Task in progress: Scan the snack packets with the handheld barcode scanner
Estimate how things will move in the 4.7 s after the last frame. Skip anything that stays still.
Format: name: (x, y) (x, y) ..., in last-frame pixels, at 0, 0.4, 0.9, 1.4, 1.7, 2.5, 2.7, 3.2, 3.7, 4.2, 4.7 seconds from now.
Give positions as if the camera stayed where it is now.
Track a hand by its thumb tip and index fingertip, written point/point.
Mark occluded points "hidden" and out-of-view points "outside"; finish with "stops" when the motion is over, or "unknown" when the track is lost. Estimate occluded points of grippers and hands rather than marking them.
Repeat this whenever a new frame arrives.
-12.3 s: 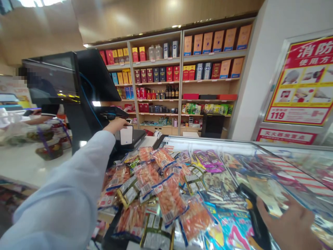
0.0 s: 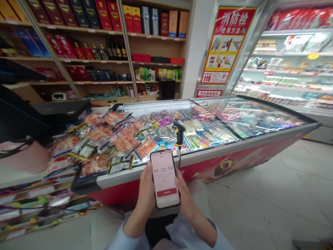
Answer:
smartphone: (165, 179) (162, 177) (164, 177) (163, 177) (164, 177) (162, 175) (162, 175) (155, 176) (157, 175) stops
left hand: (152, 162)/(159, 163) (149, 161)/(154, 163) (152, 160)/(155, 163) (152, 160)/(156, 163) (153, 160)/(156, 163) (150, 160)/(155, 162) (150, 159)/(155, 162) (144, 161)/(148, 162) (146, 158)/(151, 160) stops
right hand: (174, 177)/(168, 167) (167, 207)/(169, 171) (167, 191)/(166, 174) (166, 205)/(165, 175) (170, 186)/(165, 173) (172, 170)/(168, 180) (174, 168)/(169, 179) (175, 187)/(171, 169) (173, 193)/(169, 173) (178, 190)/(174, 169) (177, 190)/(174, 169)

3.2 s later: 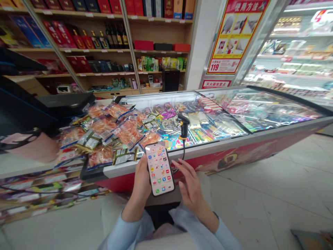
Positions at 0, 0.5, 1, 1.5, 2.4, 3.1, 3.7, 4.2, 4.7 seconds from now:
smartphone: (159, 169) (161, 168) (162, 166) (164, 167) (166, 168) (165, 169) stops
left hand: (148, 154)/(152, 155) (150, 151)/(154, 153) (152, 151)/(156, 153) (152, 150)/(156, 152) (154, 152)/(158, 152) (154, 153)/(159, 154) stops
right hand: (179, 180)/(176, 163) (177, 185)/(173, 166) (182, 183)/(178, 163) (181, 183)/(178, 163) (169, 178)/(168, 154) (174, 178)/(175, 155) (171, 168)/(172, 146) (174, 169)/(176, 147) (171, 169)/(173, 147)

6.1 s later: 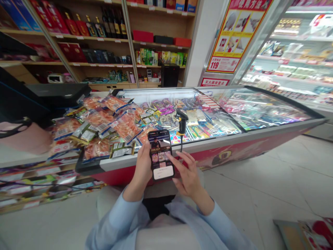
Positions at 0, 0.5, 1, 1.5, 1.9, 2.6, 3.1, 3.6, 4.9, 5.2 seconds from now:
smartphone: (161, 155) (161, 150) (163, 153) (165, 154) (163, 154) (162, 154) (160, 152) (151, 139) (149, 137) (153, 136)
left hand: (151, 140)/(154, 141) (149, 134)/(152, 137) (151, 136)/(154, 137) (153, 139)/(157, 138) (153, 139)/(158, 138) (150, 139)/(154, 140) (145, 140)/(150, 140) (129, 150)/(117, 125) (133, 148)/(137, 126) (138, 145)/(139, 124)
right hand: (174, 181)/(171, 159) (168, 196)/(159, 177) (169, 170)/(170, 147) (170, 164)/(173, 141) (174, 167)/(176, 146) (169, 171)/(176, 149) (162, 173)/(177, 147) (166, 154)/(165, 130) (168, 143)/(158, 122) (171, 141)/(161, 120)

